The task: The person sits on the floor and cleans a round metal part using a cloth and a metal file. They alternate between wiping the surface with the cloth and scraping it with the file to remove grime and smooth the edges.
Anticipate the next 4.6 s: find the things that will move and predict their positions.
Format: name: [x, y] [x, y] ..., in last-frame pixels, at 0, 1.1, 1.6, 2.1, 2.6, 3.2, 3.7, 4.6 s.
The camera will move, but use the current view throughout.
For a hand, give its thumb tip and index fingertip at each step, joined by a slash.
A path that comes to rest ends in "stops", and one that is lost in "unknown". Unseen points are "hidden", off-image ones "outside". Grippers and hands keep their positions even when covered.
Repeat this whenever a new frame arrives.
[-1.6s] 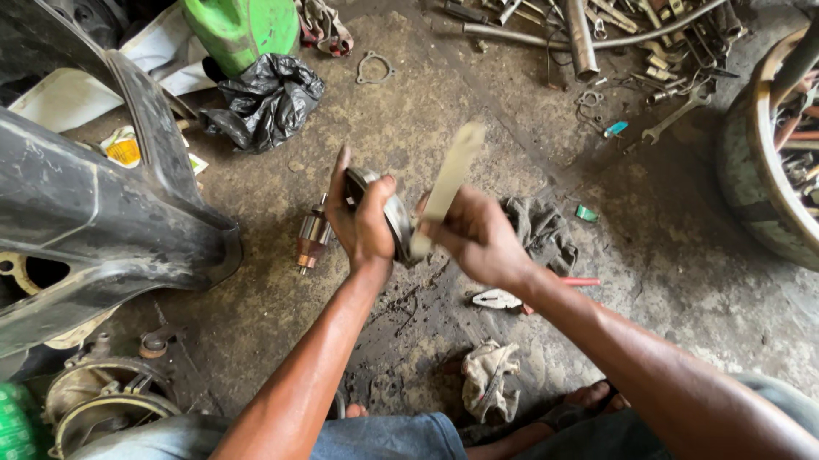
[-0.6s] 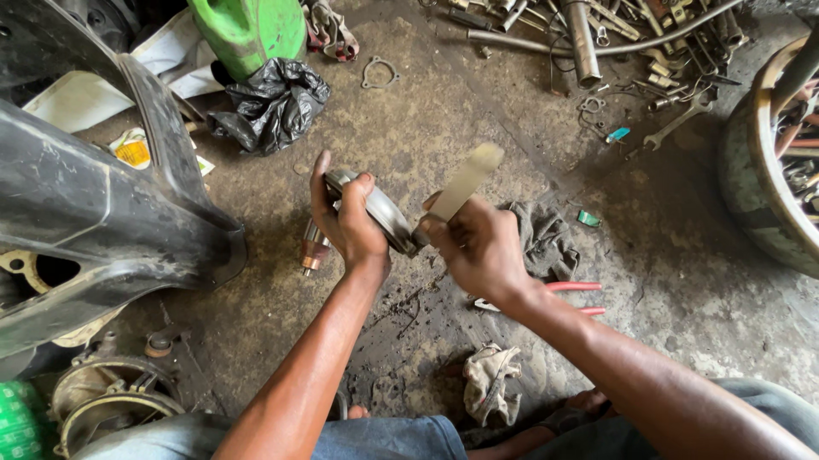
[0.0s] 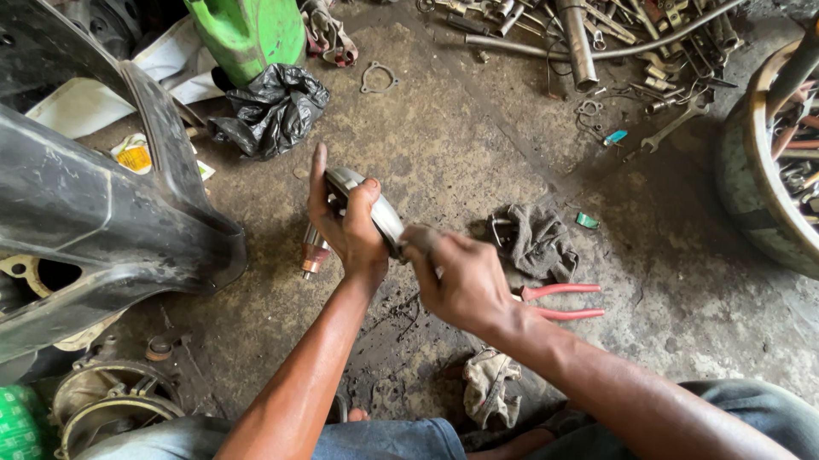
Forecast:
round silver metal cover: [376, 211] [382, 217] [398, 228] [396, 224] [389, 219] [392, 219] [394, 221] [409, 231]
flat metal file blade: [426, 240] [465, 201] [443, 211] [456, 196] stops
left hand: [369, 192]/[321, 146] [357, 181]/[367, 157] [373, 190]/[412, 179] [367, 192]/[397, 166] [359, 196]/[371, 161] [362, 193]/[378, 160] [365, 193]/[387, 166] [392, 197]/[400, 178]
right hand: [424, 252]/[412, 240] [425, 237]/[419, 227] [416, 246]/[417, 244] [423, 232]/[420, 231] [420, 232]/[420, 232] [425, 236]/[423, 233] [425, 240]/[421, 236] [420, 246]/[419, 240]

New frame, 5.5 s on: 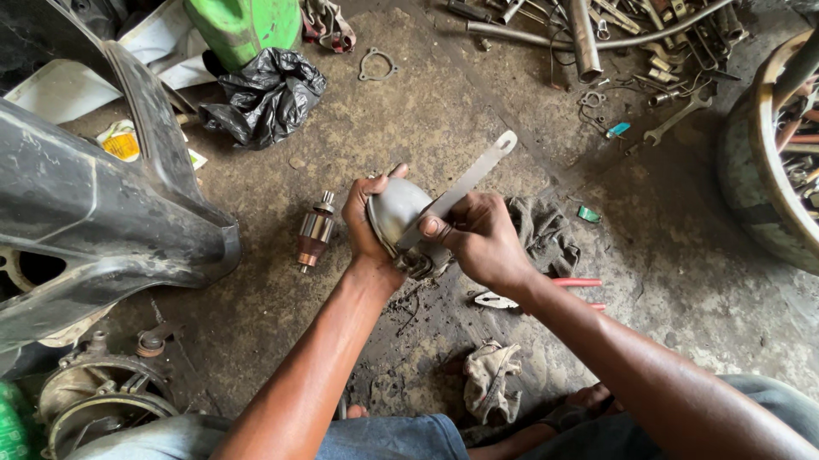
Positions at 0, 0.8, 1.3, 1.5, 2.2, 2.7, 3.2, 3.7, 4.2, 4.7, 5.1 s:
flat metal file blade: [458, 189] [466, 185] [475, 193] [476, 209] [485, 206] [467, 218] [461, 215] [470, 227] [455, 195] [485, 164] [501, 156]
left hand: [376, 177]/[409, 168] [358, 183]/[395, 171] [384, 174]/[418, 193] [380, 181]/[409, 202] [368, 176]/[379, 203] [372, 173]/[378, 201] [372, 177]/[376, 207] [371, 169]/[374, 198] [384, 176]/[389, 191] [348, 166]/[379, 187] [342, 173]/[377, 185]
right hand: [419, 226]/[420, 228] [420, 225]/[424, 225] [431, 227]/[426, 228] [445, 216]/[431, 224] [453, 214]/[433, 223] [442, 220]/[428, 227] [444, 231]/[426, 238] [456, 225]/[430, 229] [448, 236]/[439, 239] [448, 199]/[446, 196] [452, 187]/[444, 192]

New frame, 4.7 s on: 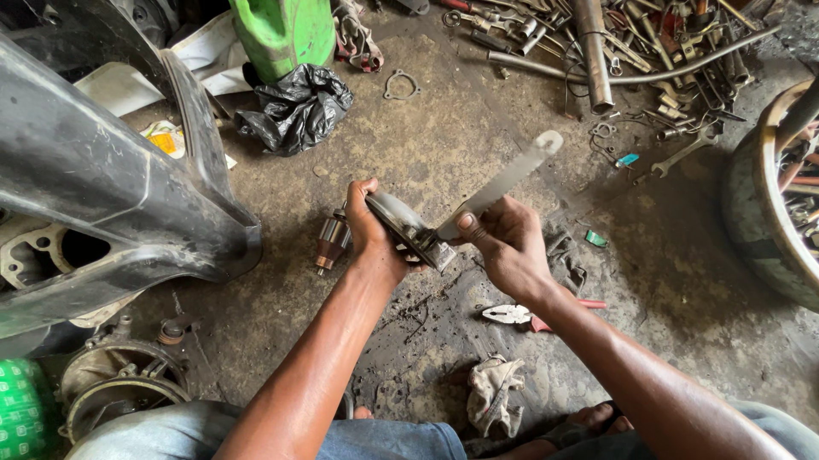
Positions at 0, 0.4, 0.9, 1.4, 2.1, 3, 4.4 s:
round silver metal cover: [404, 226] [401, 228] [392, 223] [396, 224] [395, 223] [392, 224] [397, 210]
flat metal file blade: [500, 185] [515, 178] [466, 215] [484, 206] [445, 235] [441, 237] [492, 255]
left hand: [372, 180]/[399, 201] [366, 186]/[396, 200] [360, 186]/[386, 197] [364, 191]/[391, 201] [361, 186]/[392, 196] [358, 188]/[389, 191] [342, 197]/[386, 169]
right hand: [464, 215]/[462, 213] [468, 204]/[461, 209] [441, 249]/[430, 246] [466, 233]/[441, 233] [437, 252]/[426, 246] [438, 257]/[431, 248] [443, 242]/[437, 249]

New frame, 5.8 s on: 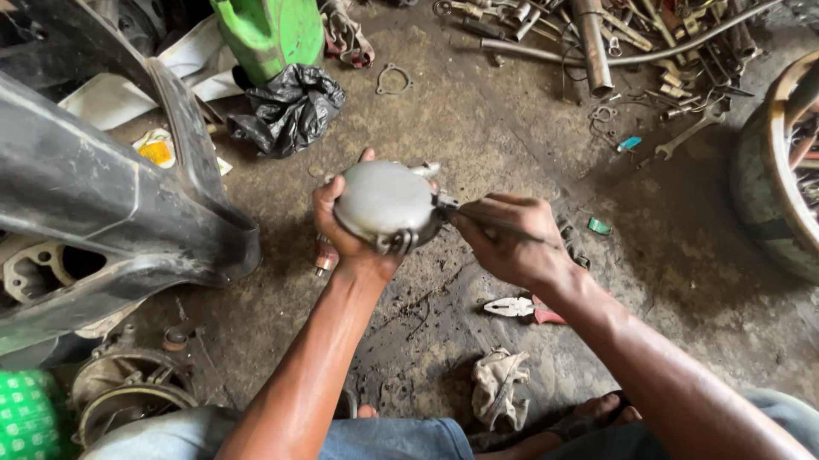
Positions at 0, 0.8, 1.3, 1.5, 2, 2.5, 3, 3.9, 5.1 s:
flat metal file blade: [505, 227] [504, 219] [512, 221] [491, 230] [507, 213] [500, 222] [503, 213] stops
left hand: [337, 179]/[375, 150] [344, 180]/[375, 156] [332, 185]/[376, 174] [334, 182]/[370, 168] [339, 185]/[363, 168] [342, 184]/[371, 166] stops
right hand: [454, 224]/[454, 230] [456, 225]/[455, 228] [463, 219]/[463, 220] [454, 231]/[455, 235] [462, 215]/[464, 215] [455, 223]/[459, 229] [462, 218]/[468, 223] [460, 226]/[460, 228] [457, 226]/[460, 233]

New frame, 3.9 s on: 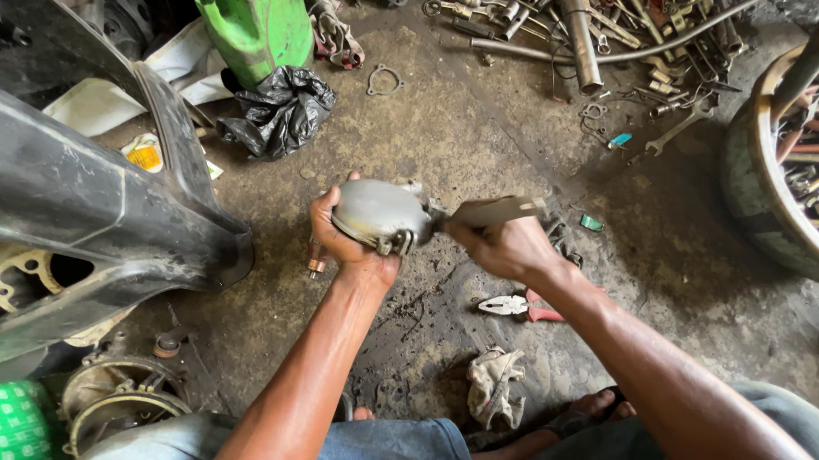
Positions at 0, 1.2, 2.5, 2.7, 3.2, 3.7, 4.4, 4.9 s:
round silver metal cover: [381, 215] [379, 214] [386, 211] [409, 209] [405, 206] [405, 210] [374, 204] [372, 205]
flat metal file blade: [491, 213] [490, 217] [518, 200] [503, 201] [496, 220] [499, 221] [489, 226] [488, 227]
left hand: [332, 193]/[361, 175] [331, 190]/[363, 173] [367, 200]/[354, 133] [403, 213]/[389, 125] [396, 205]/[376, 127] [396, 209]/[378, 131] [371, 187]/[315, 134] [366, 185]/[302, 141]
right hand: [452, 228]/[452, 230] [449, 228]/[452, 235] [456, 219]/[455, 219] [457, 214]/[455, 214] [452, 223]/[449, 223] [452, 223]/[450, 221] [440, 247]/[442, 252] [440, 246]/[442, 248]

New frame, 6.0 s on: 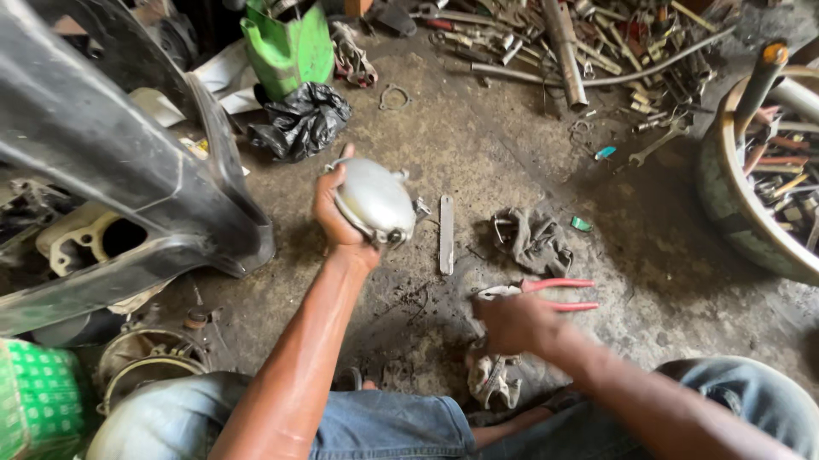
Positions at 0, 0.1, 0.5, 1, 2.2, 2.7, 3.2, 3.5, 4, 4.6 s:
round silver metal cover: [376, 201] [382, 204] [390, 235] [390, 240] [395, 227] [391, 226] [401, 231] [403, 229] [401, 235] [408, 236]
dirty beige cloth: [494, 377] [495, 381] [426, 271] [427, 269] [432, 317] [472, 294] [429, 299] [445, 297] [418, 301] [462, 270]
left hand: [341, 172]/[352, 147] [351, 167]/[359, 161] [363, 209]/[364, 210] [359, 218]/[367, 218] [386, 207]/[335, 174] [392, 209]/[333, 158] [404, 218]/[355, 168] [396, 209]/[359, 161] [393, 217]/[349, 177] [402, 214]/[362, 168]
right hand: [471, 358]/[476, 298] [475, 349]/[471, 318] [436, 282]/[420, 233] [439, 260]/[431, 234] [441, 285]/[433, 275] [484, 266]/[464, 252] [463, 277]/[439, 268] [441, 277]/[434, 255] [434, 281]/[422, 270] [484, 267]/[455, 267]

